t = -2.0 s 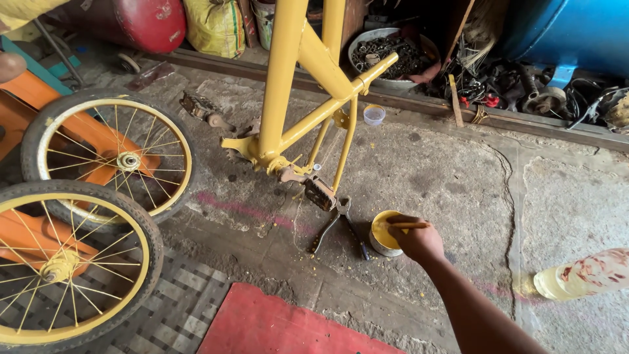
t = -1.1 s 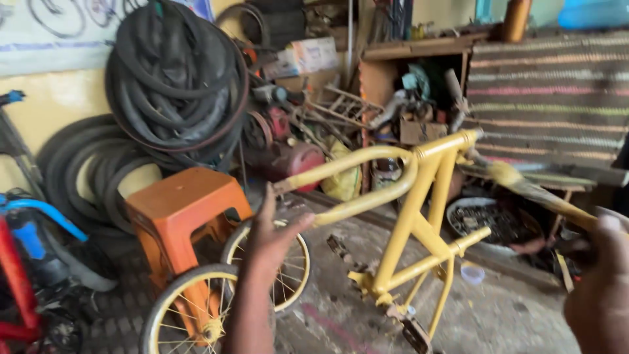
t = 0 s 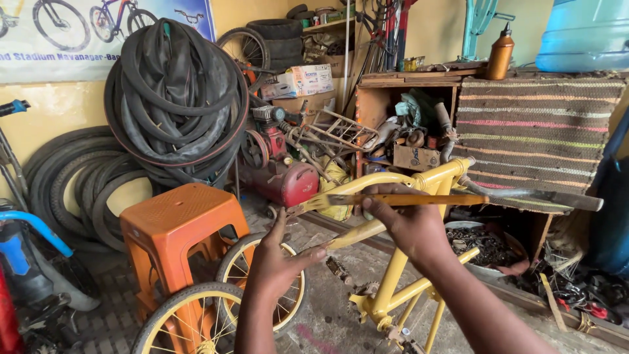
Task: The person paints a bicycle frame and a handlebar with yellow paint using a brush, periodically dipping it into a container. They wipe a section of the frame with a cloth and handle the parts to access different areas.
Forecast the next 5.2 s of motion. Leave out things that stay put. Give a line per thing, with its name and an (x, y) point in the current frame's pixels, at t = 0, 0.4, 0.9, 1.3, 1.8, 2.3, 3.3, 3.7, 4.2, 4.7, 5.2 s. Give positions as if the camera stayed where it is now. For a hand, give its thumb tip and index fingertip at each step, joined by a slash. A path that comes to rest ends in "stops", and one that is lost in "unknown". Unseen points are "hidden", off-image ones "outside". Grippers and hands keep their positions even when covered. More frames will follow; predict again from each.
yellow bicycle frame with fork and handlebar: (405, 251) (417, 247) (414, 246) (415, 245) (423, 248) (424, 249) (420, 243) (423, 245) (415, 249) stops
paintbrush with orange handle: (403, 200) (469, 198) (402, 169) (461, 232) (520, 234) (511, 223) (447, 282) (447, 307) (492, 242) (478, 238) (469, 246)
left hand: (327, 255)/(278, 209) (326, 254)/(279, 211) (325, 254)/(279, 209) (324, 257)/(278, 209) (321, 256)/(277, 214) (320, 251)/(275, 217) (313, 243)/(275, 216) (318, 234)/(280, 216) (279, 217)/(274, 241) (273, 220)/(266, 249) (275, 221)/(271, 247)
right hand: (371, 204)/(374, 198) (423, 207)/(423, 202) (372, 199)/(372, 190) (428, 226)/(430, 225) (475, 224)/(477, 213) (469, 219)/(467, 212) (414, 277)/(412, 263) (417, 280)/(419, 265) (458, 232)/(462, 219) (445, 225)/(446, 216) (431, 231)/(434, 220)

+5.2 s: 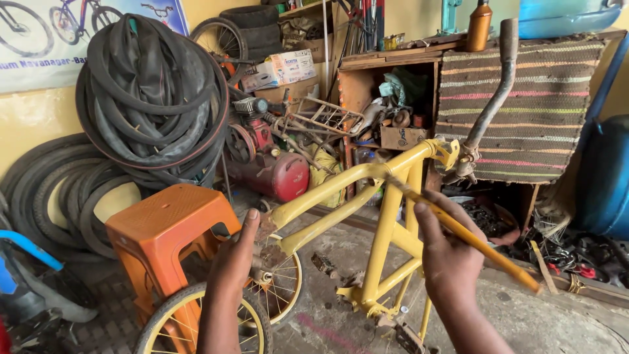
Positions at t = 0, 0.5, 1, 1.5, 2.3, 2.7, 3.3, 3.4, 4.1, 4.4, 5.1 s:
yellow bicycle frame with fork and handlebar: (395, 231) (390, 218) (395, 227) (391, 236) (404, 243) (401, 245) (434, 242) (442, 246) (454, 260) (461, 253) (484, 260)
paintbrush with orange handle: (450, 224) (412, 241) (390, 263) (464, 246) (546, 215) outside outside outside outside outside outside
left hand: (254, 213)/(255, 240) (250, 214)/(253, 240) (250, 214)/(253, 241) (261, 224)/(261, 235) (273, 239)/(265, 231) (249, 252)/(253, 245) (280, 257)/(254, 223) (287, 260)/(260, 222) (293, 265)/(268, 220) (314, 264)/(280, 208) (335, 273)/(298, 209)
right hand: (411, 211)/(415, 200) (382, 235)/(384, 227) (364, 258)/(364, 244) (430, 237)/(435, 227) (577, 226)/(567, 218) outside outside outside outside outside outside

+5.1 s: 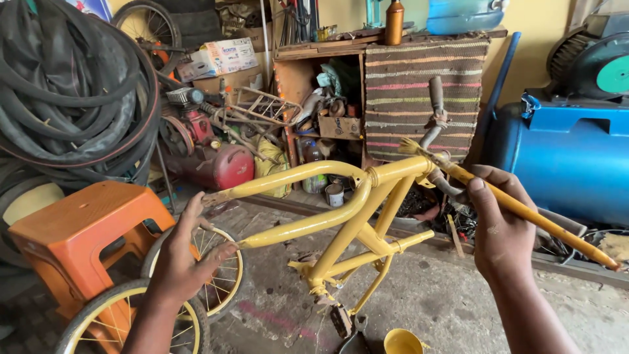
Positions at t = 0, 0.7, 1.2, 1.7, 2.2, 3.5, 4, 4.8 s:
yellow bicycle frame with fork and handlebar: (362, 228) (332, 244) (321, 259) (320, 258) (316, 241) (329, 196) (331, 201) (327, 195)
paintbrush with orange handle: (501, 200) (332, 186) (315, 216) (320, 224) (331, 210) (529, 137) (495, 160) (542, 142)
left hand: (234, 250)/(199, 195) (247, 247)/(200, 194) (251, 248)/(204, 193) (251, 245)/(206, 195) (243, 242)/(198, 197) (210, 186)/(183, 169) (236, 170)/(199, 154) (403, 194)/(396, 200)
right hand: (476, 181)/(475, 171) (288, 203)/(289, 186) (278, 216)/(275, 201) (288, 219)/(286, 215) (300, 204)/(301, 192) (511, 134)/(516, 128) (477, 153)/(485, 148) (509, 131)/(515, 127)

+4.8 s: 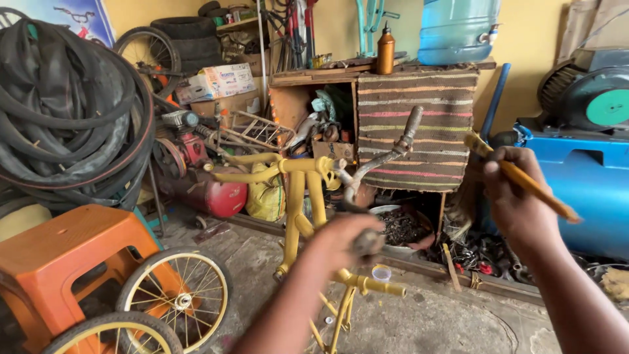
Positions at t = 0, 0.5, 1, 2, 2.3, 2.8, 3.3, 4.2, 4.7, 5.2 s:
yellow bicycle frame with fork and handlebar: (305, 224) (332, 239) (354, 261) (344, 252) (330, 250) (317, 252) (309, 251) (310, 249) (309, 249) (305, 252)
paintbrush with orange handle: (519, 177) (483, 143) (512, 201) outside (609, 266) (514, 181) (480, 183) (484, 163) (474, 169) (465, 196)
left hand: (383, 225)/(375, 231) (253, 248)/(274, 223) (323, 258)/(314, 190) (212, 244)/(209, 235) (168, 247)/(159, 229) (147, 280)/(135, 245) (129, 270)/(122, 251) (130, 263)/(125, 244) (129, 260)/(123, 237) (124, 264)/(117, 242)
right hand: (486, 165)/(492, 160) (463, 146)/(469, 124) (450, 198)/(469, 180) outside/(591, 226) (589, 242)/(575, 230) (489, 174)/(490, 165) (453, 174)/(454, 170) (460, 157)/(461, 151) (455, 162)/(454, 150) (438, 187)/(438, 175)

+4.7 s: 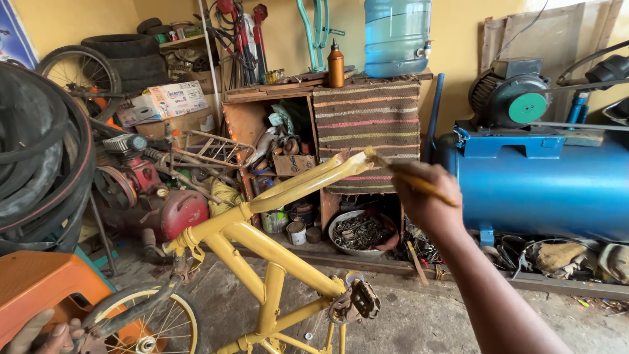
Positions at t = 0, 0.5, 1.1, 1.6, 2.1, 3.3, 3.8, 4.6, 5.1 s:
yellow bicycle frame with fork and handlebar: (274, 270) (270, 274) (272, 276) (281, 270) (276, 265) (281, 258) (281, 244) (292, 228) (290, 269)
paintbrush with orange handle: (413, 179) (409, 204) (376, 217) (454, 190) (465, 196) (388, 152) (188, 187) (189, 158) (289, 199)
left hand: (67, 317)/(57, 292) (61, 323)/(50, 299) (74, 319)/(70, 307) (83, 294)/(85, 289) (19, 208)/(37, 222) (61, 140)/(86, 149) (123, 131)/(139, 131) (228, 253)/(216, 270) (226, 247)/(215, 281)
right hand: (396, 174)/(395, 163) (385, 198)/(384, 186) (346, 216)/(345, 206) (425, 184)/(431, 174) (446, 186)/(447, 181) (399, 176)/(403, 170) (182, 186)/(181, 175) (191, 177)/(186, 149) (272, 199)/(284, 189)

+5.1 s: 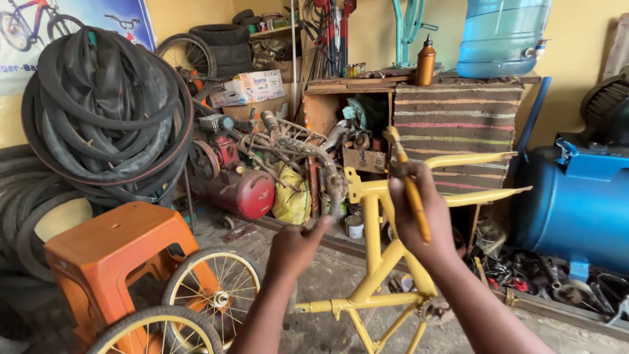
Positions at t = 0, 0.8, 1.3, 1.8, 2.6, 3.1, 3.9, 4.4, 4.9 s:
yellow bicycle frame with fork and handlebar: (391, 254) (393, 271) (398, 268) (400, 284) (396, 270) (388, 268) (388, 243) (386, 244) (370, 247)
paintbrush with orange handle: (409, 184) (561, 297) outside outside (534, 351) outside (603, 216) (491, 208) (522, 191)
left hand: (323, 223)/(307, 252) (269, 256)/(272, 265) (277, 261)/(276, 268) (283, 268)/(283, 285) (269, 235)/(254, 215) (216, 160)/(212, 163) (216, 156)/(212, 155) (213, 170)/(215, 167) (192, 178)/(192, 181)
right hand: (392, 182)/(402, 174) (558, 286)/(542, 283) outside outside (520, 336)/(518, 339) outside (592, 201)/(587, 195) (474, 200)/(479, 187) (511, 184)/(521, 172)

